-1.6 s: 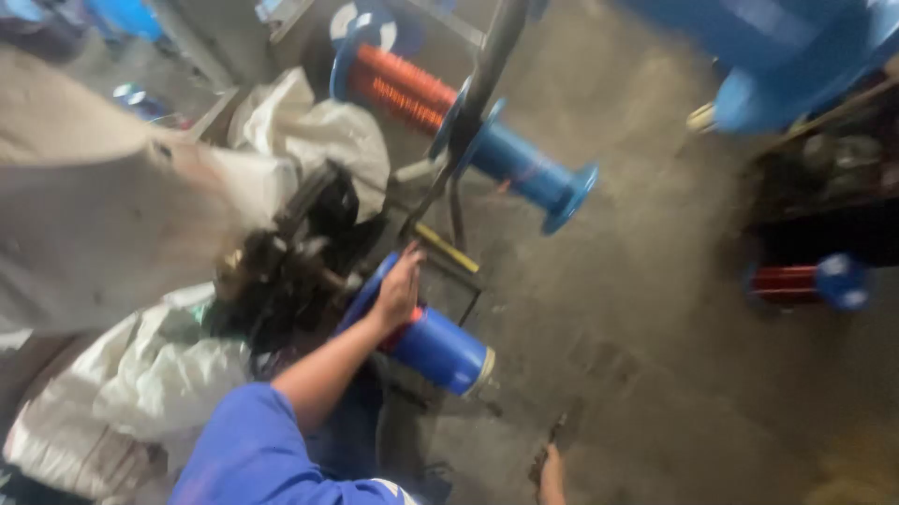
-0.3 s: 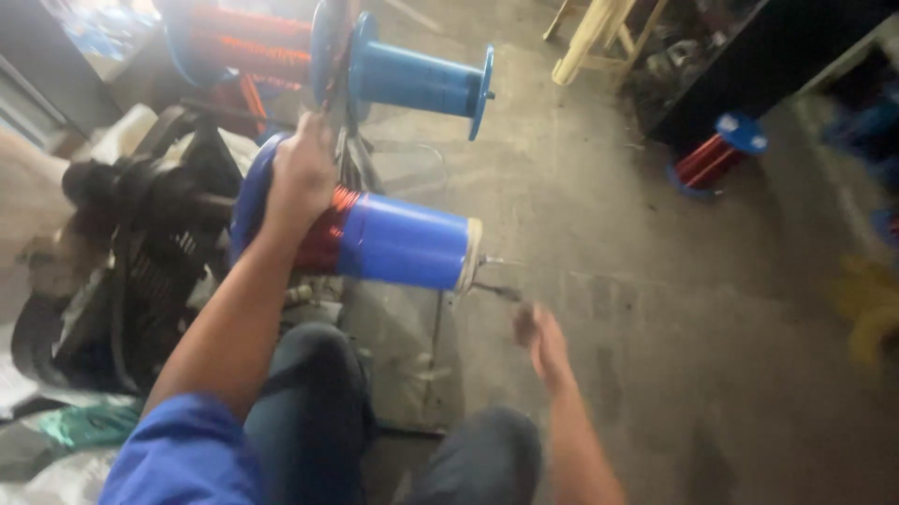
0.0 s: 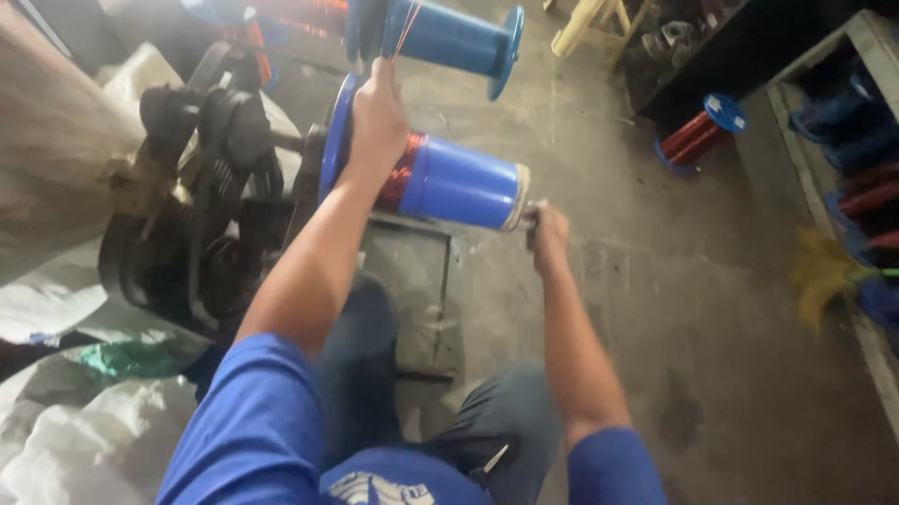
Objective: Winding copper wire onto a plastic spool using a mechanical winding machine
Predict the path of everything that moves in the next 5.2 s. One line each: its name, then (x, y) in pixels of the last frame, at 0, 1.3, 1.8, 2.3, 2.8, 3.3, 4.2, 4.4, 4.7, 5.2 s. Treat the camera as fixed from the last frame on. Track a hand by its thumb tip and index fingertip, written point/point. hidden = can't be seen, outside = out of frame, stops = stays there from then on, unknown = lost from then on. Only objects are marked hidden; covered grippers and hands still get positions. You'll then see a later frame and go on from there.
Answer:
blue tapered spool with copper winding: (428, 175) (382, 187) (477, 187) (402, 173) (418, 181) (418, 181) (421, 180) (419, 178) stops
metal ring wrench: (531, 215) (504, 221) (569, 190) (519, 230) (531, 232) stops
thin copper wire strand: (405, 31) hidden hidden hidden hidden hidden (415, 62) (413, 61) (406, 51) (400, 49)
left hand: (391, 81)/(392, 86) (529, 69)/(547, 54) unknown
right hand: (545, 201)/(537, 218) (515, 202)/(521, 203) (560, 160)/(551, 156) (523, 236)/(520, 224) (568, 194)/(567, 191) (378, 150)/(375, 155) (401, 130)/(411, 111) (400, 129)/(392, 116) (394, 118)/(385, 110) (384, 106)/(386, 106)

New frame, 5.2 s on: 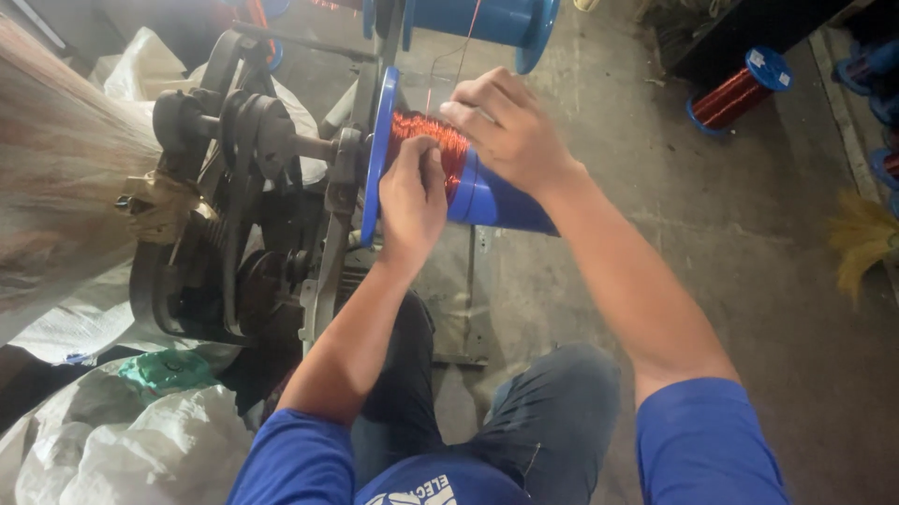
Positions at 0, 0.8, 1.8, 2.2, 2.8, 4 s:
thin copper wire strand: (466, 42) (515, 28) (511, 28) (497, 43) (541, 43) (543, 49)
right hand: (446, 109)/(449, 108) (458, 115)/(472, 127) (445, 119)/(471, 134) (445, 134)/(457, 120) (456, 139)/(460, 137) (461, 147)/(494, 144)

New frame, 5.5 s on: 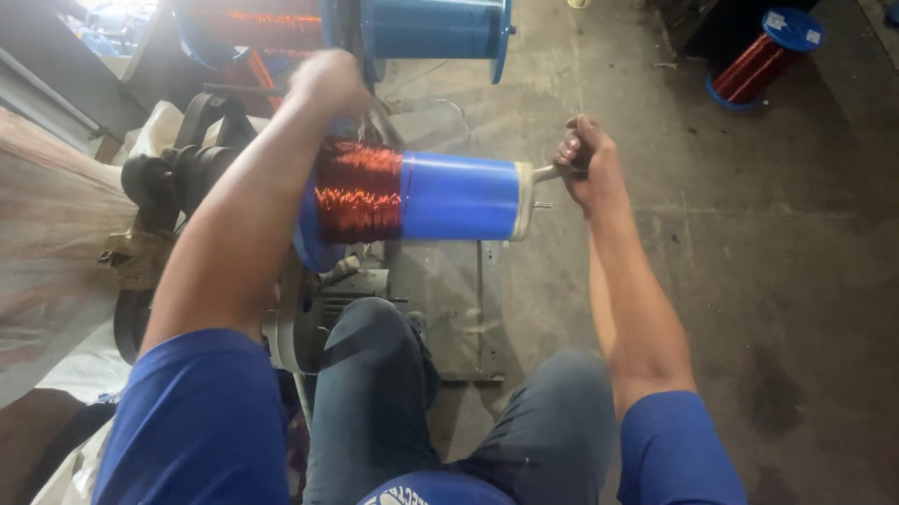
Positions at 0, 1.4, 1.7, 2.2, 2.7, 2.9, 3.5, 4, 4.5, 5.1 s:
blue tapered spool with copper winding: (410, 196) (395, 208) (397, 203) (407, 199) stops
metal ring wrench: (556, 171) (534, 245) (551, 174) (543, 173) (554, 204) (547, 203) (542, 193) (548, 183) stops
thin copper wire strand: hidden hidden (349, 61) (346, 31) (351, 39) (352, 42) (358, 53) (374, 45) (357, 68) (347, 80)
left hand: (357, 109)/(346, 98) (325, 80)/(306, 43) (323, 106)/(312, 100) (329, 71)/(327, 79) (348, 79)/(331, 106) (373, 91)/(333, 107) (389, 108)/(346, 104) (393, 107)/(360, 105) (392, 111)/(351, 105) (337, 108)/(349, 99)
right hand: (577, 118)/(572, 130) (562, 208)/(567, 191) (582, 119)/(566, 111) (538, 129)/(535, 115) (555, 166)/(553, 165) (546, 176)/(544, 176) (528, 172)/(524, 174) (376, 75)/(364, 64) (356, 50)/(364, 66) (364, 82)/(344, 73)

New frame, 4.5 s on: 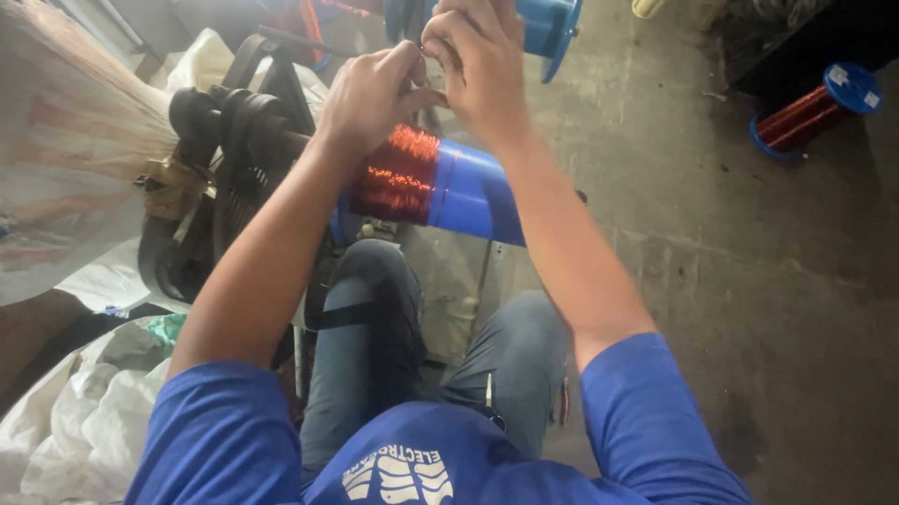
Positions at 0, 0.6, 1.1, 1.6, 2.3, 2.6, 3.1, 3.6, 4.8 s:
thin copper wire strand: (424, 49) (412, 59) (416, 68) (439, 45) (431, 32) (490, 17) (472, 15) (403, 62) (420, 96)
left hand: (446, 96)/(407, 82) (396, 85)/(409, 78) (401, 85)/(412, 95) (414, 88)/(409, 91) (406, 87)/(402, 95) (404, 89)/(401, 95) (393, 102)/(397, 101) (386, 90)/(393, 95) (407, 109)/(407, 108)
right hand: (431, 35)/(433, 50) (427, 64)/(411, 51) (420, 65)/(417, 58) (423, 89)/(430, 95) (417, 86)/(404, 59) (425, 78)/(435, 92) (406, 86)/(411, 89) (411, 74)/(408, 65) (430, 90)/(428, 95)

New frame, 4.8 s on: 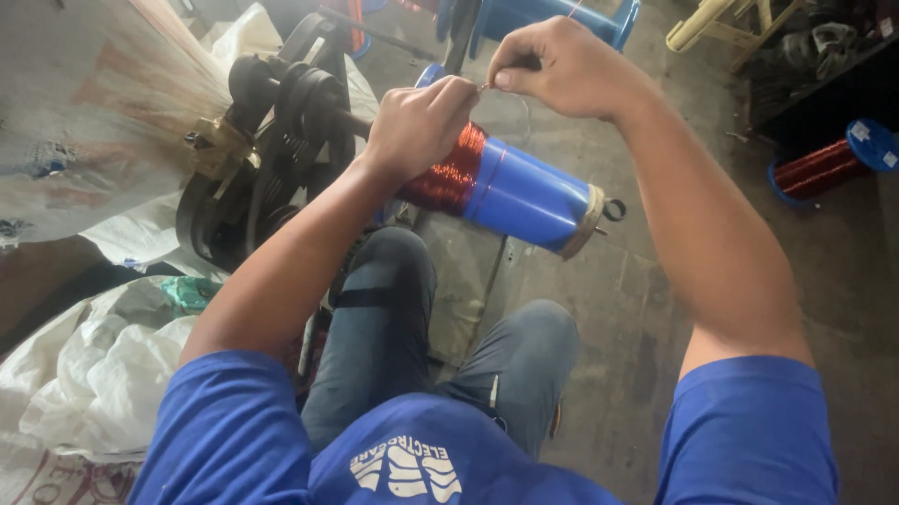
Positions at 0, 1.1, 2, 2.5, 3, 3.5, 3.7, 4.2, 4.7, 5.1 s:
blue tapered spool with copper winding: (485, 180) (485, 180) (471, 172) (466, 174) (469, 182) (459, 177) (457, 180) (462, 180) stops
metal ring wrench: (611, 209) (611, 209) (610, 200) (575, 248) (609, 232) (609, 198) (585, 259) (598, 252) (609, 231) (607, 200)
left hand: (469, 98)/(468, 97) (450, 97)/(455, 95) (406, 30)/(418, 28) (399, 37)/(416, 32) outside/(450, 1) outside outside outside outside outside
right hand: (495, 82)/(492, 86) (529, 68)/(529, 36) (604, 183)/(616, 182) (608, 215)/(597, 234) (652, 192)/(644, 224) (637, 159)/(636, 183) (629, 242)/(617, 273) (651, 228)/(634, 264) (657, 199)/(648, 228) (635, 168)/(629, 191)

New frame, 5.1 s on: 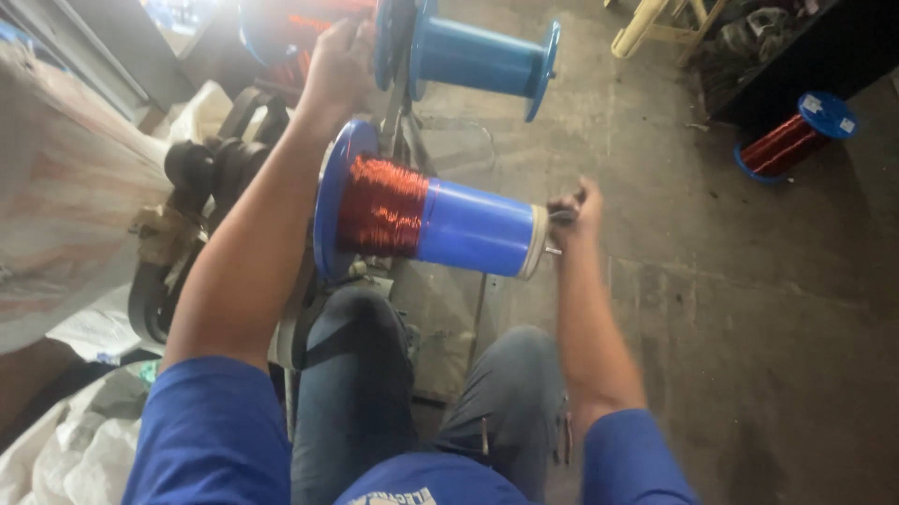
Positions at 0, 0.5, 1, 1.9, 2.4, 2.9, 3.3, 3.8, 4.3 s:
metal ring wrench: (562, 215) (548, 235) (545, 288) (550, 293) (580, 202) (556, 242) (551, 299) (572, 234) (566, 214)
left hand: (368, 25)/(363, 55) (352, 33)/(355, 48) (342, 38)/(354, 63) (356, 79)/(353, 102) (367, 69)/(358, 88) (340, 48)/(347, 61) (359, 56)/(354, 77) (360, 63)/(363, 79) (368, 64)/(362, 85)
right hand: (582, 180)/(580, 203) (564, 205)/(560, 221) (584, 260)/(582, 285) (595, 276)/(584, 283) (620, 165)/(632, 190) (574, 214)/(567, 224) (575, 297)/(570, 287) (617, 229)/(592, 224) (596, 185)/(574, 190)

